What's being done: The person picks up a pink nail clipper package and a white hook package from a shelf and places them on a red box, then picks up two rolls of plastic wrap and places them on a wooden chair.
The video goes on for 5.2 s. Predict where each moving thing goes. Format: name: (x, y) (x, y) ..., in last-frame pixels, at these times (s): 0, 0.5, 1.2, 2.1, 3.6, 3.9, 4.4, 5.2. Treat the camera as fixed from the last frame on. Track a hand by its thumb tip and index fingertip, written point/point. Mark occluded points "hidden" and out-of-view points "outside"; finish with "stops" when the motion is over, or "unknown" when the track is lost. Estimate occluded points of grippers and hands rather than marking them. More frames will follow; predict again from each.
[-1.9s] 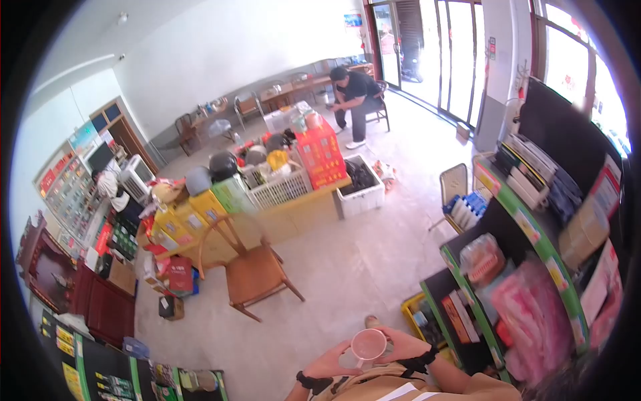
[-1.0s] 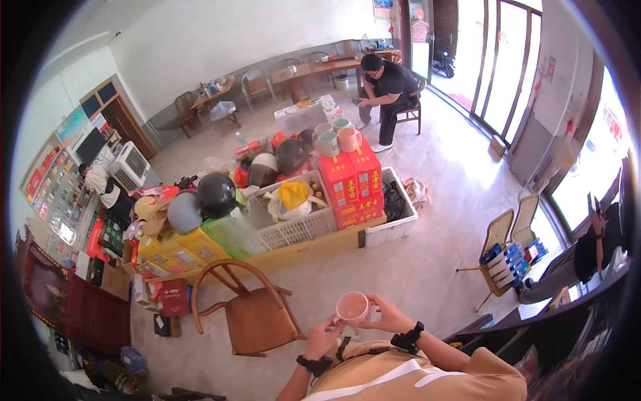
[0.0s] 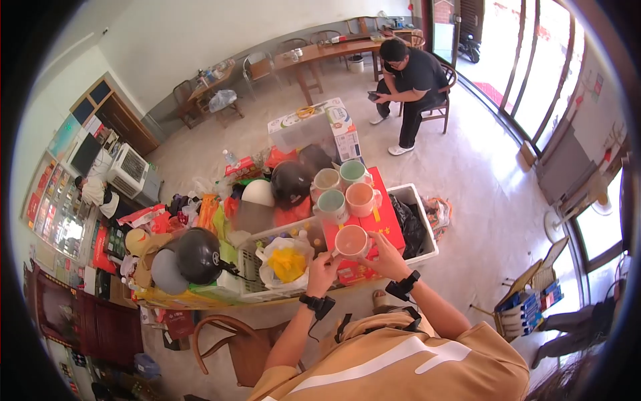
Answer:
pink mug: (352, 242) (353, 222) stops
left hand: (340, 258)/(339, 251) (341, 237)/(338, 231) (352, 286)/(355, 282) (390, 400)/(394, 399) unknown
right hand: (361, 258)/(369, 232) (361, 238)/(368, 215) (378, 271)/(381, 268) outside unknown

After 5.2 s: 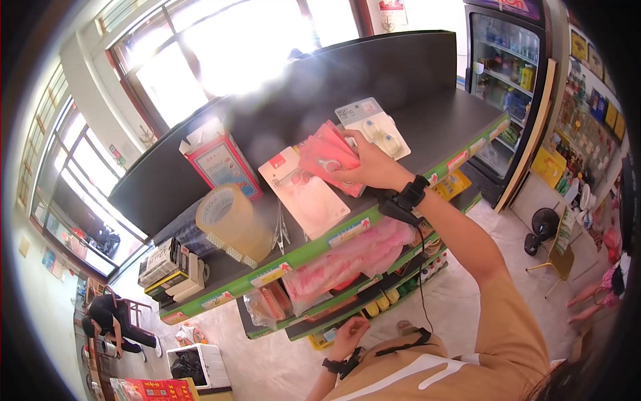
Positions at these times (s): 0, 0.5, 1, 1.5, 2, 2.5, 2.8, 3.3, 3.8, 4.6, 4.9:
pink nail clipper package: (332, 163) (361, 166) (367, 325) (345, 354) (282, 398) outside outside (168, 387) (143, 383) (137, 385) (138, 384)
left hand: (366, 326)/(367, 322) (363, 322)/(361, 313) (376, 350)/(357, 333) outside unknown
right hand: (334, 174)/(345, 135) (372, 196)/(368, 137) (378, 341)/(356, 310) (356, 367)/(327, 346) outside/(263, 392) outside outside (166, 393)/(162, 381) (142, 387)/(138, 377) (137, 388)/(130, 378) (135, 384)/(132, 378)

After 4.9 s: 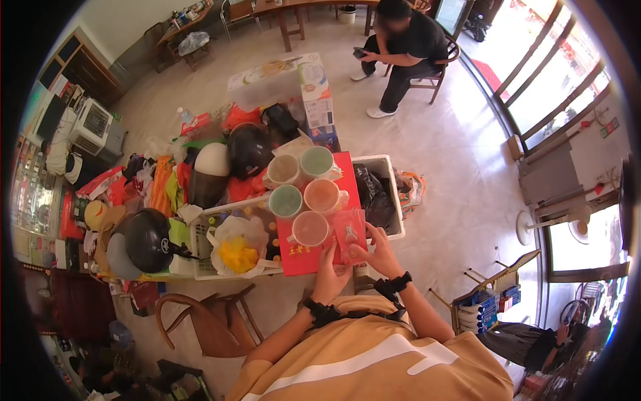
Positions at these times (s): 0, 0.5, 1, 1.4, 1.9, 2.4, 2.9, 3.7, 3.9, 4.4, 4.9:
pink nail clipper package: (351, 236) (348, 231) (350, 231) (350, 230) (350, 228) (350, 229) (347, 245) (341, 264) (318, 261) (281, 186) (285, 187)
left hand: (349, 266)/(335, 240) (349, 261)/(336, 238) (344, 264)/(335, 245) (328, 260)/(318, 245) (328, 256)/(315, 241) (343, 269)/(339, 255) (341, 276)/(341, 273) (322, 285)/(328, 283) (295, 280)/(301, 277) (264, 208)/(270, 208) (270, 213)/(275, 222)
right hand: (353, 250)/(366, 224) (354, 242)/(363, 219) (358, 250)/(368, 224) (360, 258)/(367, 232) (357, 254)/(366, 230) (360, 253)/(367, 238) (361, 269)/(363, 267) (351, 284)/(353, 281) (362, 257)/(369, 253) (364, 245)/(369, 240) (376, 242)/(375, 239)

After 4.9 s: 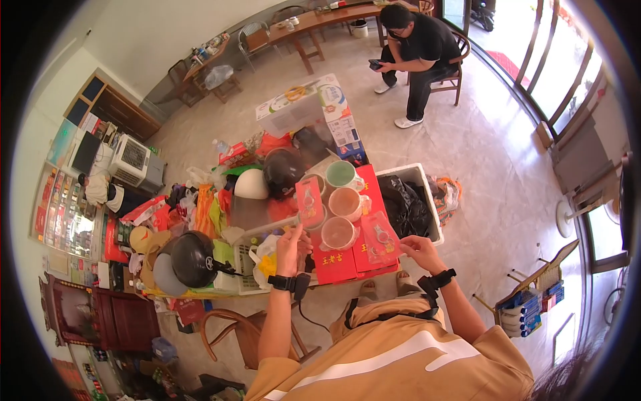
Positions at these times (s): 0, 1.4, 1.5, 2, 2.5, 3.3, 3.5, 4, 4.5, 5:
pink nail clipper package: (381, 237) (338, 192) (338, 192) (338, 192) (338, 192) (338, 192) (338, 192) (338, 192) (338, 192) hidden
pink nail clipper package: hidden (379, 240) (379, 240) (387, 244) (378, 248) (330, 219) (330, 219) (330, 219) (330, 219) hidden
left hand: (299, 226)/(304, 234) (357, 269)/(355, 260) (365, 268)/(360, 258) (381, 265)/(380, 260) (372, 265)/(371, 260) (326, 233)/(325, 231) (326, 235)/(321, 231) (329, 277)/(333, 274) (346, 298)/(352, 308) (379, 343)/(378, 352)
right hand: (402, 247)/(401, 244) (379, 242)/(392, 221) (383, 242)/(393, 226) (399, 246)/(398, 243) (395, 255)/(392, 250) (358, 255)/(358, 233) (360, 257)/(361, 236) (359, 267)/(363, 264) (348, 304)/(355, 301) (389, 367)/(390, 360)

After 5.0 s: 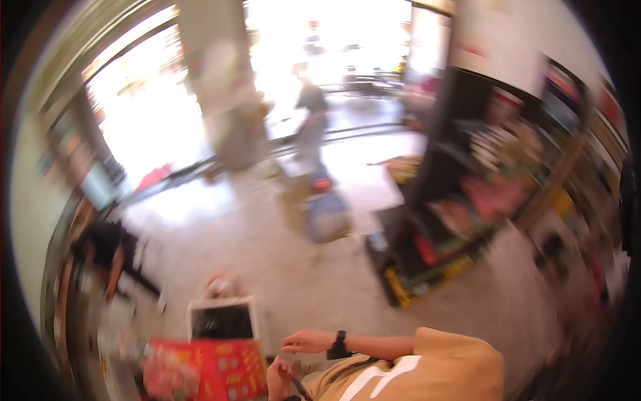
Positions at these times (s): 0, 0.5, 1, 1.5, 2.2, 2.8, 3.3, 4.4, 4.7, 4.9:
left hand: (274, 360)/(286, 360) (456, 308)/(467, 309) (496, 295)/(500, 306) (550, 222)/(552, 226) (550, 165)/(548, 173) (581, 187)/(585, 185) (599, 206)/(600, 206) (551, 198)/(550, 195) (544, 201)/(542, 200) (542, 203)/(540, 202)
right hand: (286, 350)/(287, 350) (539, 293)/(524, 277) (559, 312)/(554, 284) (523, 272)/(515, 273) (506, 249)/(501, 249) (520, 251)/(514, 251) (545, 257)/(541, 258) (551, 143)/(545, 136) (540, 137)/(533, 132) (546, 136)/(542, 135)

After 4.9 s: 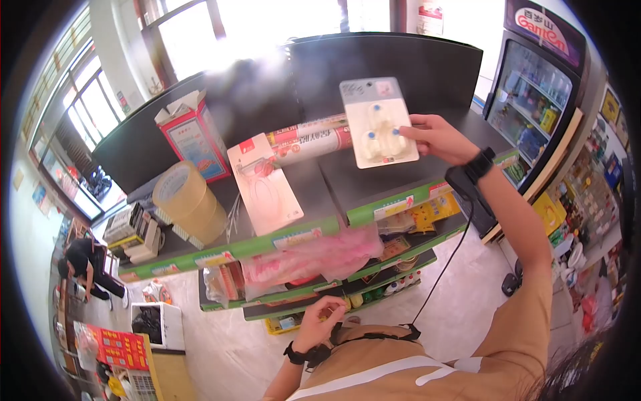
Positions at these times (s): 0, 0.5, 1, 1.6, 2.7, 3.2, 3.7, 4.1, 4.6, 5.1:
white hook package: (380, 122) (382, 342) (318, 388) outside (111, 358) (104, 346) (94, 332) (93, 330) (94, 329) hidden
left hand: (343, 309)/(344, 303) (363, 358)/(373, 354) outside outside (121, 375)/(124, 374) (112, 360)/(115, 358) (102, 346)/(104, 344) (100, 341)/(102, 340) (101, 328)/(102, 326) (106, 333)/(109, 330)
right hand: (403, 129)/(394, 130) (403, 332)/(400, 332) (352, 385)/(344, 384) outside (116, 352)/(118, 353) (109, 340)/(111, 341) (100, 328)/(102, 329) (98, 326)/(99, 325) (98, 322)/(100, 322) (107, 326)/(113, 334)

